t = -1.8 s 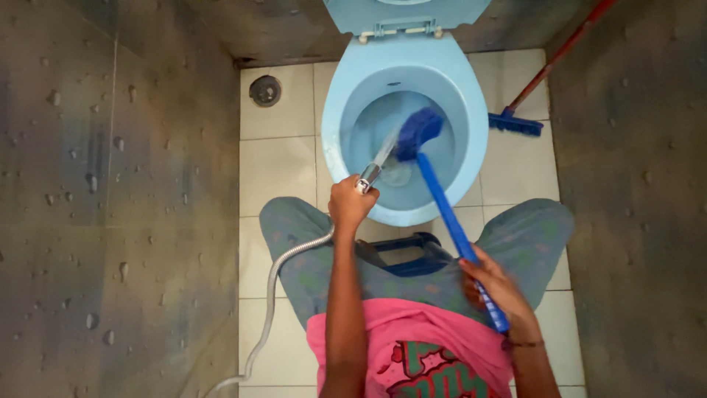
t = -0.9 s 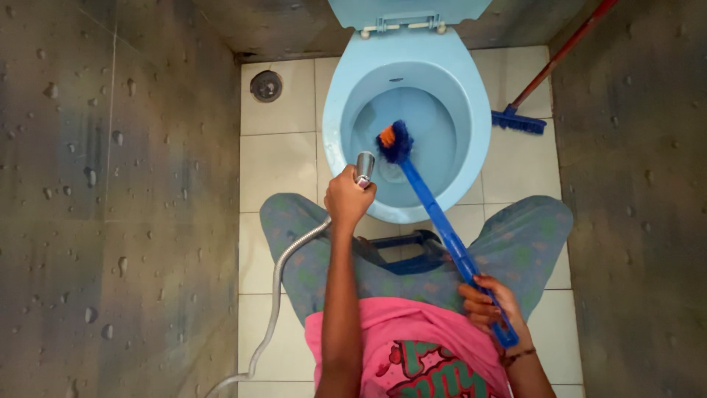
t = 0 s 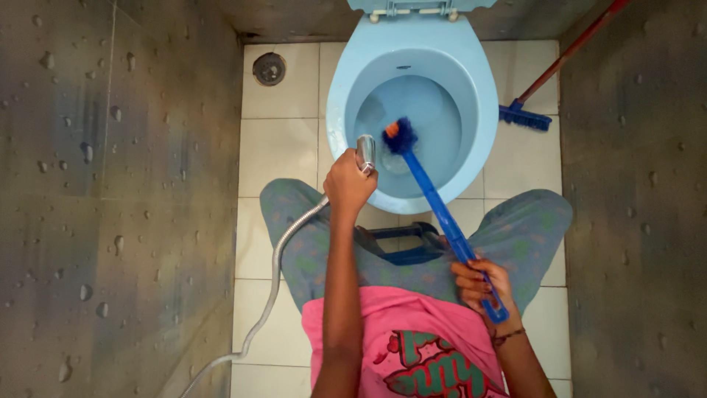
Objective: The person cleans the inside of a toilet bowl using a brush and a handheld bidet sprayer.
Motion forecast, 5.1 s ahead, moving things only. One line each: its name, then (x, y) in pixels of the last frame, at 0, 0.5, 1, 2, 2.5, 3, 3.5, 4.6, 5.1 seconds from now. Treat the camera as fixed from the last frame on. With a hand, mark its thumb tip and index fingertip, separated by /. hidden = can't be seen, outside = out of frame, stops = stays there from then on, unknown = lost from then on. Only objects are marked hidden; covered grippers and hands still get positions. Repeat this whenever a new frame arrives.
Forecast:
blue toilet brush: (444, 216) (451, 214) (448, 216) (448, 214) (451, 219) (453, 216) (441, 170) (433, 191) (466, 217)
chrome handheld bidet sprayer: (366, 156) (350, 161) (343, 197) (317, 327) (322, 172) (320, 165) (326, 165) (334, 133) hidden
left hand: (370, 169)/(361, 164) (369, 173)/(369, 162) (323, 281)/(331, 244) (347, 279)/(351, 247) (325, 180)/(314, 179) (324, 176)/(311, 173) (329, 175)/(319, 172) (351, 141)/(323, 130) unknown
right hand: (474, 262)/(450, 248) (475, 261)/(459, 249) (467, 255)/(459, 251) (463, 259)/(444, 240) (465, 250)/(465, 256) (465, 246)/(448, 238) (442, 236)/(457, 206) (448, 243)/(456, 215) (464, 248)/(476, 229)

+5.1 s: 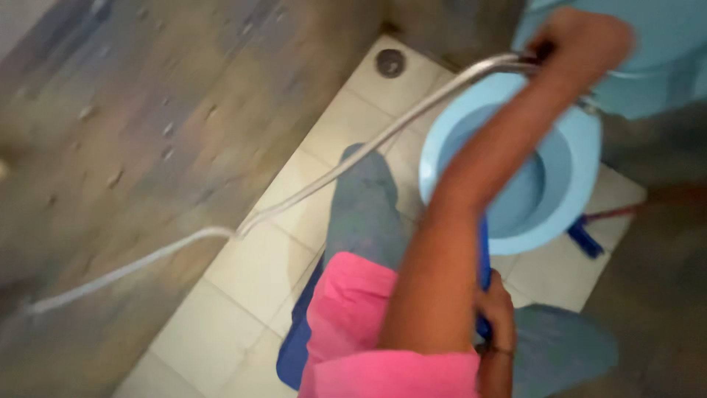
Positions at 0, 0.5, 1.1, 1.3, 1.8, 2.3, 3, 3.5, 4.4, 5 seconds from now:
blue toilet brush: (484, 254) (467, 226) (445, 215) (484, 183) (474, 162) (465, 180) (458, 187) (481, 175) (473, 188) (518, 235)
chrome handheld bidet sprayer: hidden hidden (403, 144) (415, 156) (400, 166) (384, 173) (378, 180) (391, 184) (380, 199) (368, 185)
right hand: (473, 284)/(489, 270) (469, 269)/(482, 251) (449, 259)/(456, 240) (471, 237)/(488, 217) (477, 215)/(492, 191) (464, 219)/(477, 203) (461, 225)/(474, 207) (475, 223)/(491, 198) (481, 239)/(485, 207) (557, 268)/(533, 237)

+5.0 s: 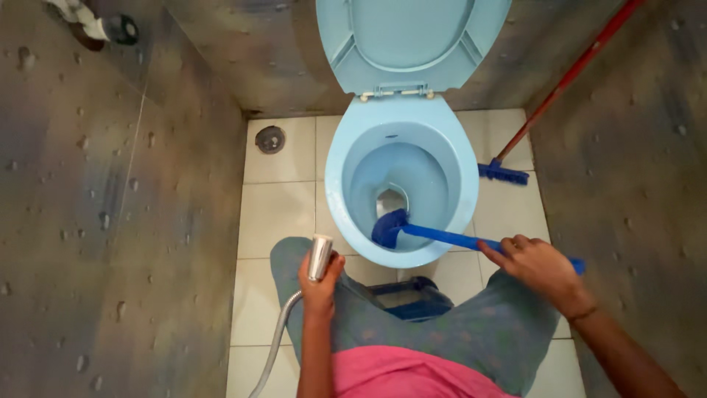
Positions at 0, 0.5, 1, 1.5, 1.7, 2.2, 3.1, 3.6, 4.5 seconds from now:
blue toilet brush: (470, 242) (455, 232) (451, 235) (446, 191) (405, 188) (407, 267) (408, 202) (408, 226) (382, 208)
chrome handheld bidet sprayer: (319, 259) (300, 272) (286, 249) (271, 251) (265, 254) (261, 252) (287, 261) (296, 249) (311, 245)
left hand: (342, 259)/(332, 251) (324, 268)/(313, 261) (309, 246)/(300, 242) (292, 246)/(286, 242) (286, 250)/(281, 245) (283, 249)/(279, 244) (310, 259)/(302, 252) (318, 251)/(311, 242) (333, 250)/(325, 241)
right hand: (514, 258)/(482, 239) (504, 273)/(486, 243) (455, 286)/(464, 263) (446, 234)/(457, 217) (418, 232)/(424, 208) (427, 308)/(424, 295) (396, 209)/(400, 216) (376, 248)/(384, 253) (393, 254)/(398, 243)

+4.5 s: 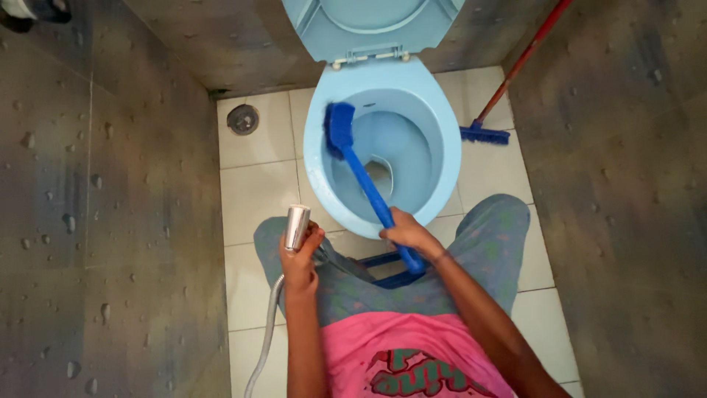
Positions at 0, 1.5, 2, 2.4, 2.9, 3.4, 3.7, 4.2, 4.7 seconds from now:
blue toilet brush: (368, 186) (442, 217) (431, 163) (369, 170) (397, 231) (399, 130) (486, 150) (466, 250) (421, 250)
chrome handheld bidet sprayer: (296, 229) (309, 242) (303, 235) (309, 215) (293, 204) (298, 227) (267, 236) (261, 223) (254, 232)
left hand: (320, 232)/(311, 224) (333, 245)/(323, 236) (326, 239)/(316, 229) (329, 219)/(320, 207) (315, 207)/(309, 201) (320, 231)/(310, 221) (289, 236)/(281, 227) (283, 224)/(276, 217) (275, 230)/(268, 224)
right hand: (382, 233)/(387, 221) (420, 254)/(423, 254) (416, 205)/(437, 174) (402, 216)/(382, 177) (452, 277)/(417, 235) (422, 169)/(412, 138) (494, 202)/(496, 164) (512, 328)/(491, 281) (474, 319)/(449, 274)

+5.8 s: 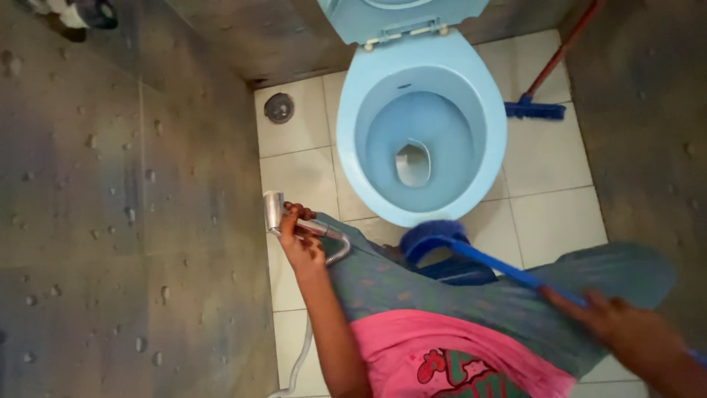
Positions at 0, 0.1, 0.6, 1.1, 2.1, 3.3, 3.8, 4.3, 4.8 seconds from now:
blue toilet brush: (530, 281) (538, 267) (578, 223) (516, 234) (472, 238) (500, 249) (562, 167) (528, 111) (506, 252)
chrome handheld bidet sprayer: (276, 213) (275, 208) (259, 223) (238, 243) (269, 216) (283, 217) (279, 228) (277, 243) (270, 233)
left hand: (294, 210)/(289, 206) (295, 208)/(290, 204) (276, 222)/(272, 217) (255, 241)/(256, 236) (288, 219)/(283, 213) (305, 218)/(297, 212) (299, 232)/(295, 221) (298, 244)/(294, 232) (290, 237)/(286, 227)
right hand: (609, 328)/(545, 289) (637, 332)/(572, 290) (633, 285)/(599, 253) (577, 281)/(559, 250) (543, 280)/(497, 254) (581, 309)/(540, 274) (597, 231)/(593, 200) (549, 156)/(546, 130) (556, 329)/(546, 286)

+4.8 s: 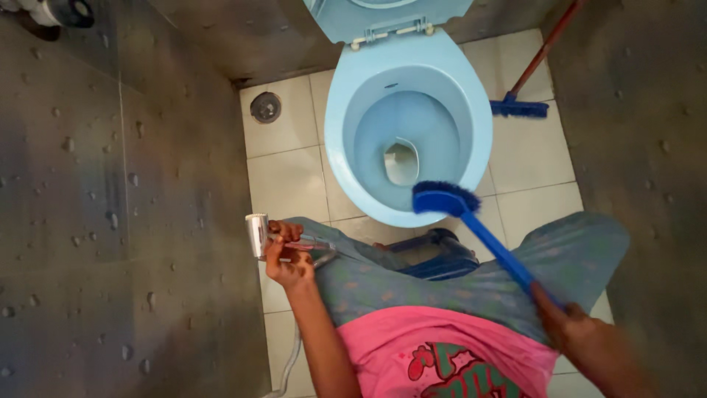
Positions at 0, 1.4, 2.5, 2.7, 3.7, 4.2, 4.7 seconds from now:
blue toilet brush: (497, 250) (450, 244) (467, 193) (465, 201) (459, 242) (453, 216) (403, 160)
chrome handheld bidet sprayer: (260, 237) (279, 230) (274, 232) (275, 230) (280, 226) (266, 212) (345, 229)
left hand: (281, 240)/(276, 230) (302, 234)/(295, 225) (296, 231)/(291, 223) (296, 231)/(291, 220) (288, 226)/(281, 213) (288, 209)/(279, 205) (360, 234)/(348, 232)
right hand: (547, 325)/(537, 283) (502, 306)/(482, 264) (483, 226)/(485, 207) (483, 238)/(485, 218) (461, 265)/(465, 234) (459, 249)/(463, 223) (411, 177)/(411, 180)

